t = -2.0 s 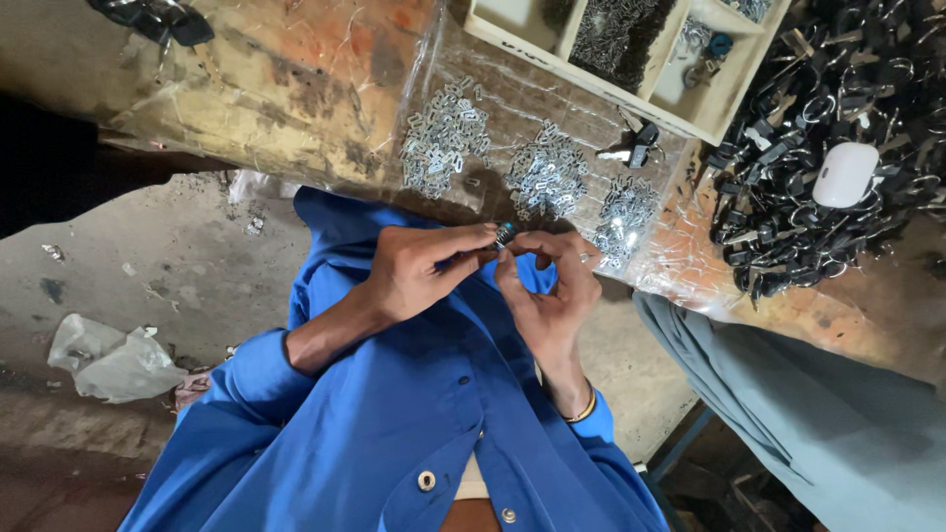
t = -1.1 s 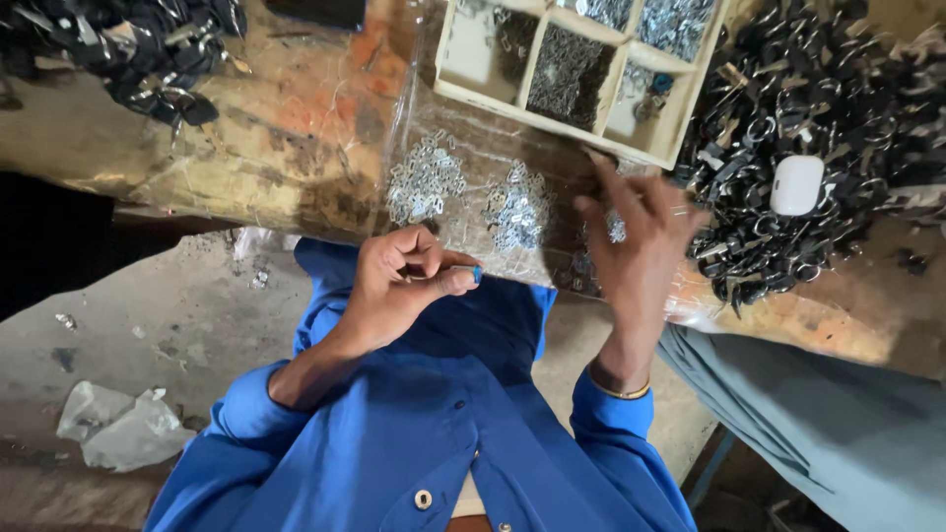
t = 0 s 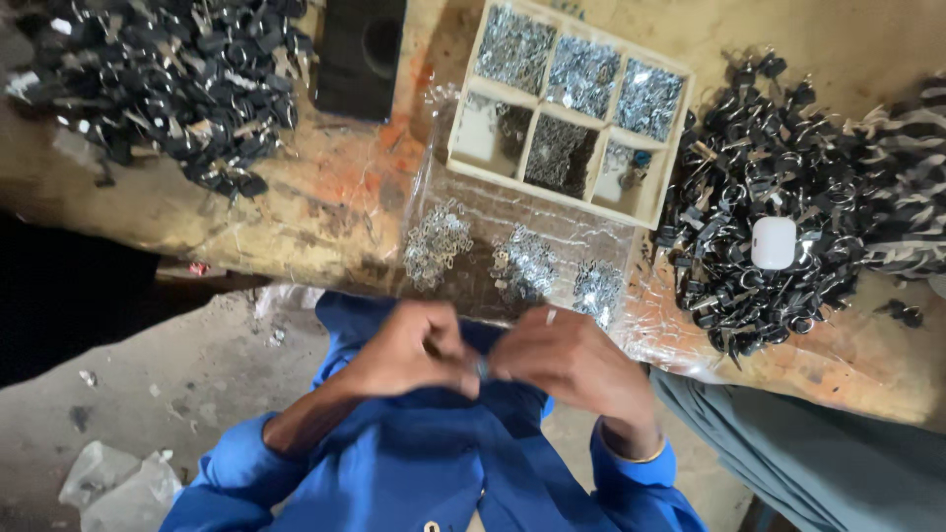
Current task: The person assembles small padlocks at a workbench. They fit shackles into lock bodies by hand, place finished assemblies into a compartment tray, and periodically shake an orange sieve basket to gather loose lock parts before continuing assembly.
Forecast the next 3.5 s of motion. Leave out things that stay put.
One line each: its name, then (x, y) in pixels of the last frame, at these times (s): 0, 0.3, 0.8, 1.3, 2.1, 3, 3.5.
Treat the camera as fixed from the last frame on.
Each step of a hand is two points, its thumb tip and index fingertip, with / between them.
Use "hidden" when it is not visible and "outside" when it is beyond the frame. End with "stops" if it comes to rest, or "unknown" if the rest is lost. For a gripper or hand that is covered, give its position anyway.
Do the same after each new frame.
black and white plaid scarf: hidden hidden hidden outside hidden outside (94, 289)
left hand: (470, 379)/(440, 355) (454, 348)/(443, 334) unknown
right hand: (517, 382)/(502, 372) (724, 214)/(743, 195) (661, 298)/(668, 287) (650, 301)/(661, 294) (653, 297)/(666, 289) (307, 500)/(210, 325) (280, 449)/(227, 390)

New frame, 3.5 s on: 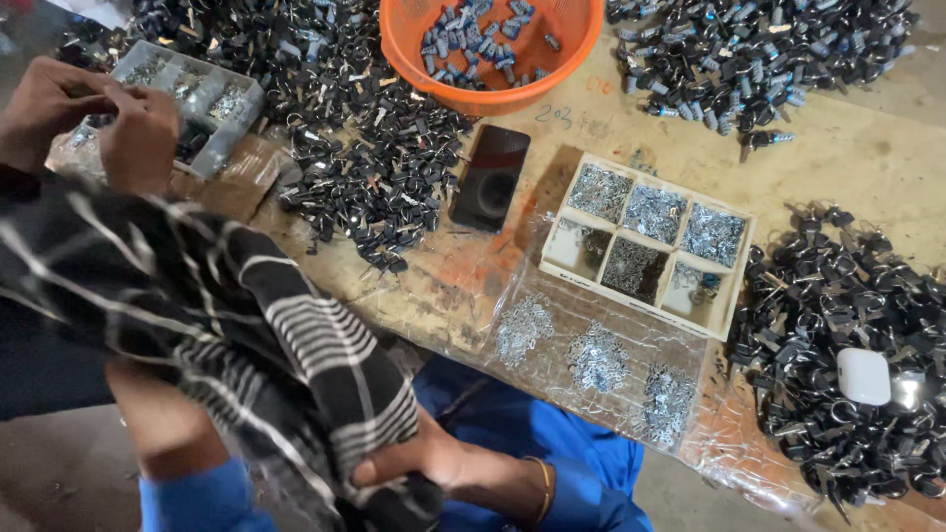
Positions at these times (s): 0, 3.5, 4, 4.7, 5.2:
orange sieve basket: (491, 30) hidden (503, 28) (527, 44) (498, 37)
black and white plaid scarf: (259, 340) (356, 430) stops
handful of blue-tipped lock cylinders: hidden hidden hidden (507, 110) (482, 100)
right hand: (366, 482)/(339, 422) (604, 415)/(590, 416) (558, 472)/(557, 445) (578, 159)/(586, 104) (424, 106)/(469, 48)

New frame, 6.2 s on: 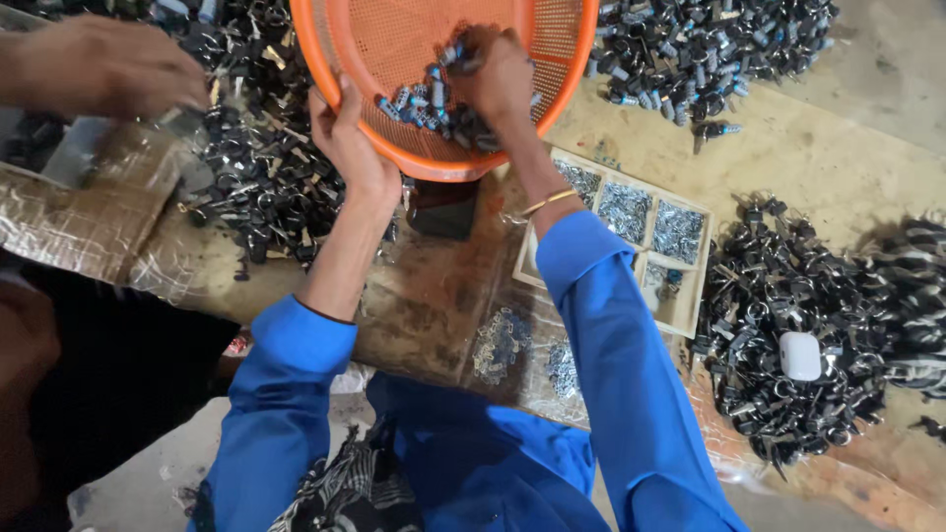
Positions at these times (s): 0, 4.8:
handful of blue-tipped lock cylinders: (470, 53) (554, 254)
right hand: (447, 54)/(458, 18) (548, 118)/(547, 103)

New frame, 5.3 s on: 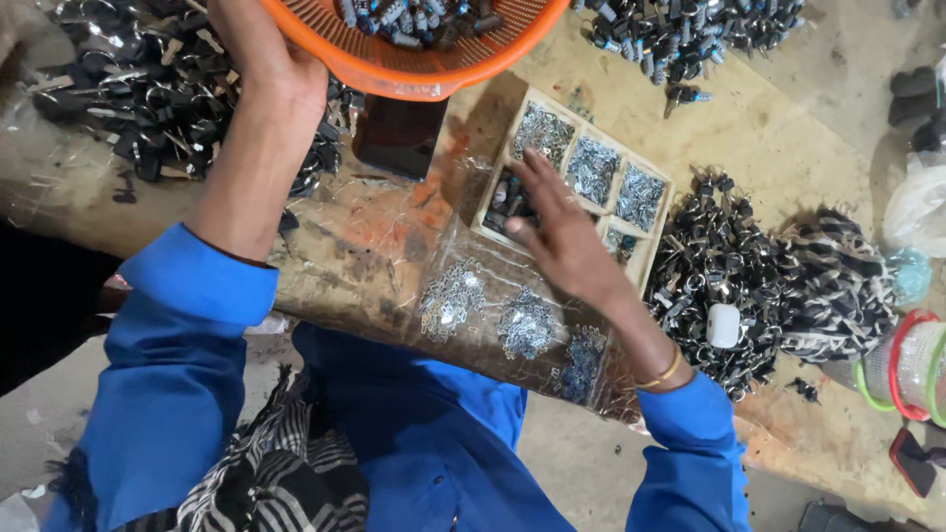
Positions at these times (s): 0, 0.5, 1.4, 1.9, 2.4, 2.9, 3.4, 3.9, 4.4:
orange sieve basket: hidden (452, 25) outside outside outside (388, 24) (398, 45) (433, 30) outside
handful of blue-tipped lock cylinders: hidden (432, 22) (451, 69) (443, 46) outside (668, 228) (614, 264) hidden hidden
right hand: (510, 221)/(519, 164) (516, 136)/(541, 87) (430, 78)/(438, 46) (429, 60)/(454, 32) outside (664, 205)/(677, 200) (630, 235)/(626, 230) (504, 84)/(521, 43) (428, 38)/(453, 12)

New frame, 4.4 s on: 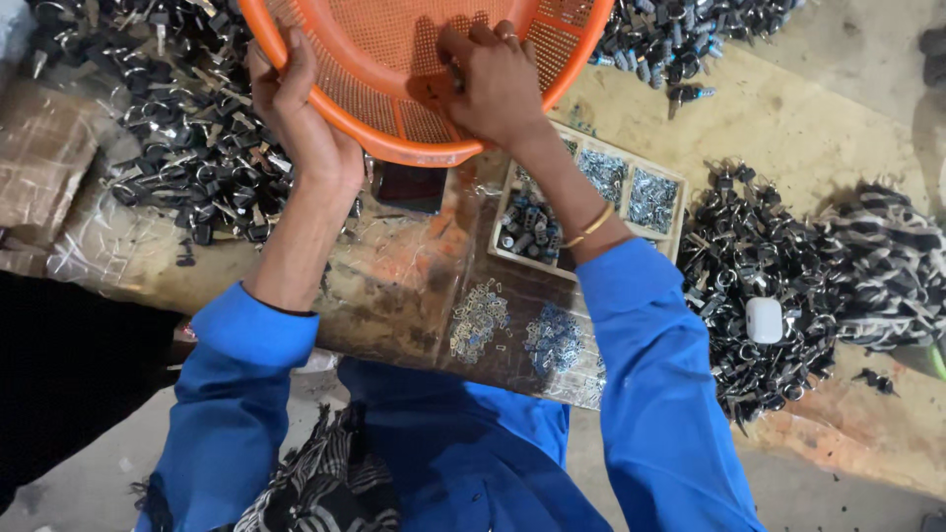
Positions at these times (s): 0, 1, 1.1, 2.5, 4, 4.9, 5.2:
orange sieve basket: (426, 44) (449, 42) (447, 44) (448, 30) hidden (464, 76) (456, 64)
handful of blue-tipped lock cylinders: (461, 74) (451, 118) (455, 122) (479, 96) (714, 129) hidden hidden
left hand: (300, 43)/(293, 43) (317, 43)/(312, 70) (315, 42)/(310, 70) (309, 39)/(302, 36) unknown
right hand: (429, 85)/(449, 58) (437, 135)/(439, 109) (451, 139)/(447, 112) (469, 113)/(472, 93) (746, 64)/(720, 80) (546, 181)/(554, 172) (422, 109)/(407, 91)

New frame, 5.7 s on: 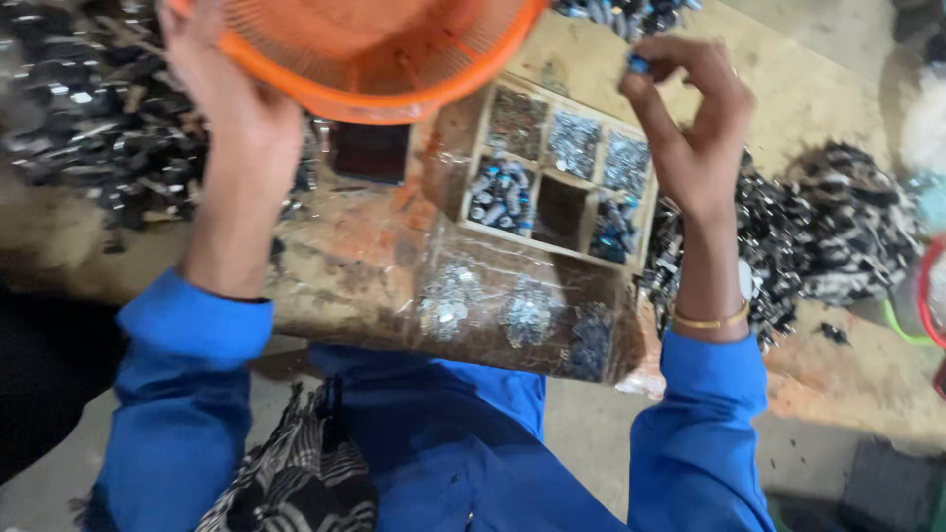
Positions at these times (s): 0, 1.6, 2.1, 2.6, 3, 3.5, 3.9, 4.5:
right hand: (626, 88)/(636, 63) (634, 341)/(642, 336) (632, 340)/(638, 338) (662, 338)/(693, 321) (697, 332)/(711, 332) (689, 332)/(696, 307) (687, 322)/(693, 301) (710, 322)/(712, 322)

